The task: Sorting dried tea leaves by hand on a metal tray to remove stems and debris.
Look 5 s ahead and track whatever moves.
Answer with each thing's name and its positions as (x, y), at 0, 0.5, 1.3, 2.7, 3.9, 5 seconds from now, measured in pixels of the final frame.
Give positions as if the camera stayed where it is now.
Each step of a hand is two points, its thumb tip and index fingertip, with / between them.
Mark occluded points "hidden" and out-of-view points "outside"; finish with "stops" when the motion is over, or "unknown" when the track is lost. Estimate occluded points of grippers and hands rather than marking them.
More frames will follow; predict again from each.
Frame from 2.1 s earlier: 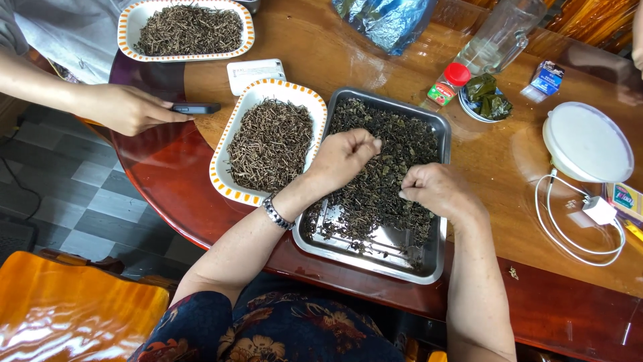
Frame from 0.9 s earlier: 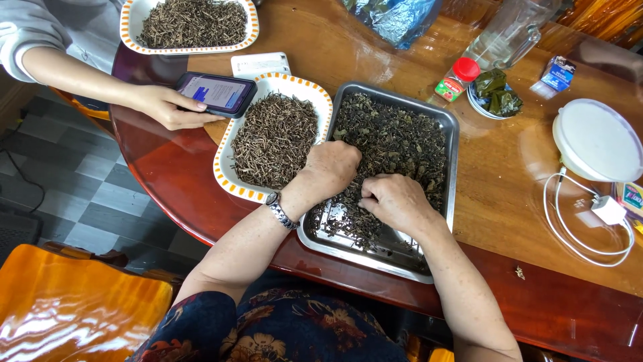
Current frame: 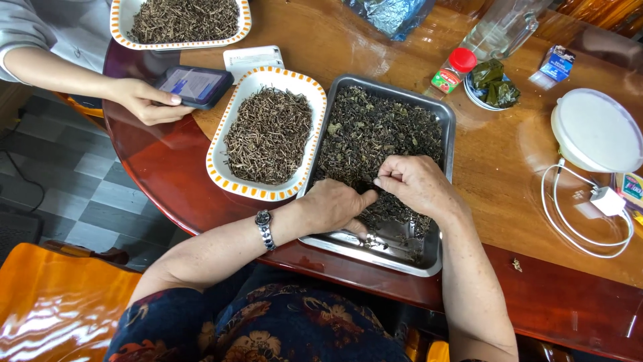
left hand: (364, 236)/(365, 203) (358, 199)/(349, 200) (373, 151)/(374, 150) (386, 143)/(387, 151) (382, 167)/(384, 159) (396, 145)/(401, 142)
right hand: (379, 178)/(379, 183) (386, 173)/(385, 175) (398, 159)/(388, 152) (415, 138)/(410, 143) (398, 156)/(393, 156) (391, 168)/(383, 164)

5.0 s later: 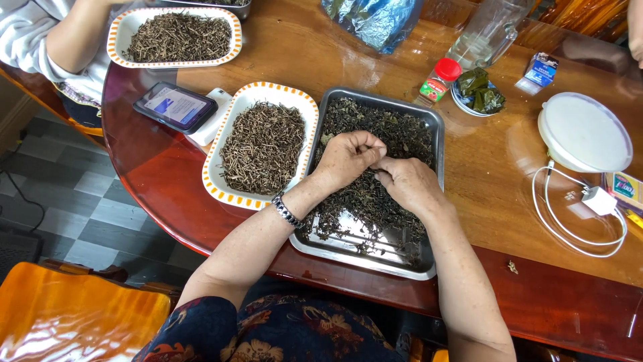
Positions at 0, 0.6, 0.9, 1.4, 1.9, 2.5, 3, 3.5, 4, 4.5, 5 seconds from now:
left hand: (384, 151)/(389, 148) (378, 133)/(378, 137) (370, 131)/(369, 128) (370, 143)/(377, 140) (358, 166)/(361, 166) (367, 159)/(369, 160) (365, 128)/(367, 130) (378, 149)/(382, 142) (355, 172)/(352, 171) (356, 174)/(353, 173) (359, 166)/(356, 169)
right hand: (380, 173)/(373, 170) (378, 173)/(370, 171) (377, 174)/(372, 173) (378, 174)/(371, 175) (385, 161)/(381, 165) (391, 155)/(389, 163) (397, 152)/(396, 151) (392, 156)/(394, 150) (382, 182)/(376, 182) (379, 191)/(374, 186) (382, 170)/(384, 173)

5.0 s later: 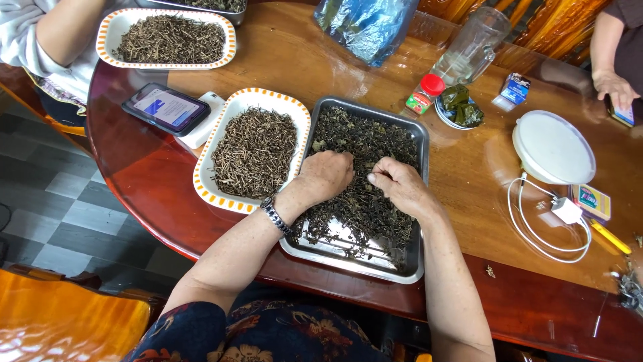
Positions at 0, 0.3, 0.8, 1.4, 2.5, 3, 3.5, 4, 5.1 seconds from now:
left hand: (350, 172)/(346, 176) (352, 168)/(346, 171) (348, 167)/(344, 170) (358, 190)/(358, 190) (352, 180)/(353, 184) (360, 163)/(368, 166) (353, 137)/(358, 141) (357, 132)/(357, 138) (362, 136)/(364, 143)
right hand: (372, 177)/(373, 180) (372, 170)/(375, 181) (375, 182)/(364, 183) (369, 182)/(365, 188) (365, 208)/(366, 208) (380, 180)/(375, 172) (382, 170)/(380, 167) (358, 187)/(356, 181) (376, 162)/(375, 167)

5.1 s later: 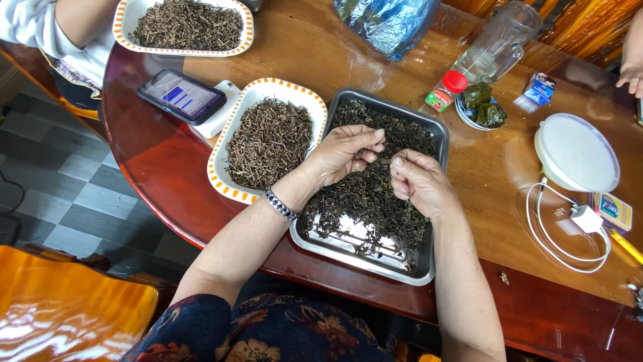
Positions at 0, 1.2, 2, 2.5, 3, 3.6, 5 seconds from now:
left hand: (381, 131)/(381, 138) (375, 171)/(376, 168) (369, 172)/(371, 175) (384, 154)/(387, 153) (378, 140)/(379, 140) (382, 166)/(387, 161) (362, 181)/(360, 188)
right hand: (393, 159)/(391, 164) (381, 176)/(377, 174) (386, 174)/(385, 172) (374, 201)/(371, 197) (387, 186)/(383, 184) (400, 167)/(397, 166) (407, 165)/(409, 163)

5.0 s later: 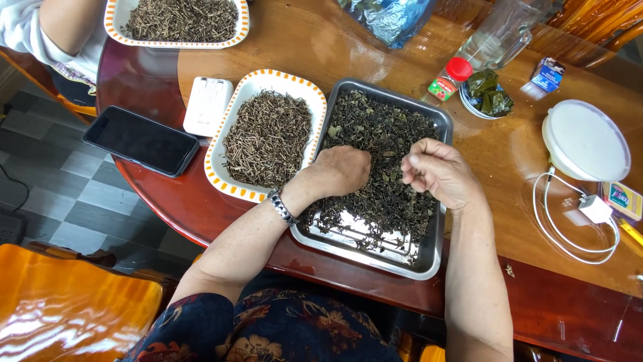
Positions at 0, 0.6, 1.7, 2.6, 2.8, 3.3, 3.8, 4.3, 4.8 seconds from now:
left hand: (364, 175)/(361, 182) (364, 183)/(366, 178) (371, 155)/(370, 155) (370, 179)/(369, 181) (370, 200)/(370, 194) (368, 206)/(367, 196) (366, 202)/(368, 195) (363, 196)/(367, 192) (374, 183)/(371, 181)
right hand: (409, 159)/(411, 157) (385, 190)/(382, 187) (371, 184)/(363, 181) (389, 174)/(383, 178) (378, 202)/(374, 191) (376, 204)/(373, 194) (375, 200)/(370, 191) (376, 200)/(378, 197) (381, 189)/(379, 191)

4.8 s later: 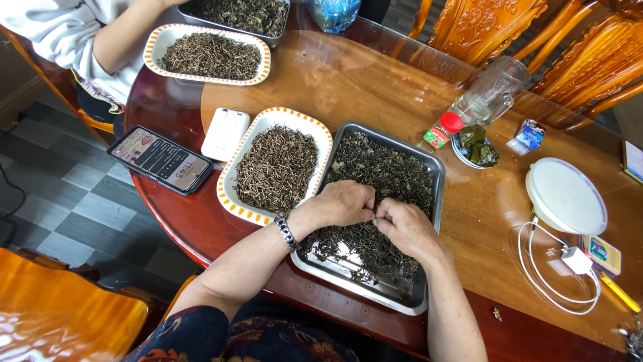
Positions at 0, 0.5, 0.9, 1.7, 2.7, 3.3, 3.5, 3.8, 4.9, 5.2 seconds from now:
handful of dried tea leaves: hidden hidden hidden hidden hidden (374, 232) (390, 202) hidden hidden hidden
left hand: (371, 216)/(369, 214) (374, 197)/(369, 195) (378, 194)/(372, 193) (379, 175)/(381, 180) (304, 226)/(313, 207) (361, 250)/(347, 232) (378, 227)/(368, 206) (353, 188)/(345, 175) (378, 199)/(375, 197) (380, 197)/(380, 198)
right hand: (378, 222)/(375, 224) (364, 246)/(365, 232) (365, 244)/(368, 240) (379, 218)/(375, 212) (399, 273)/(410, 256) (371, 258)/(377, 233) (392, 223)/(397, 202) (413, 233)/(421, 222) (396, 188)/(390, 184) (403, 196)/(397, 191)

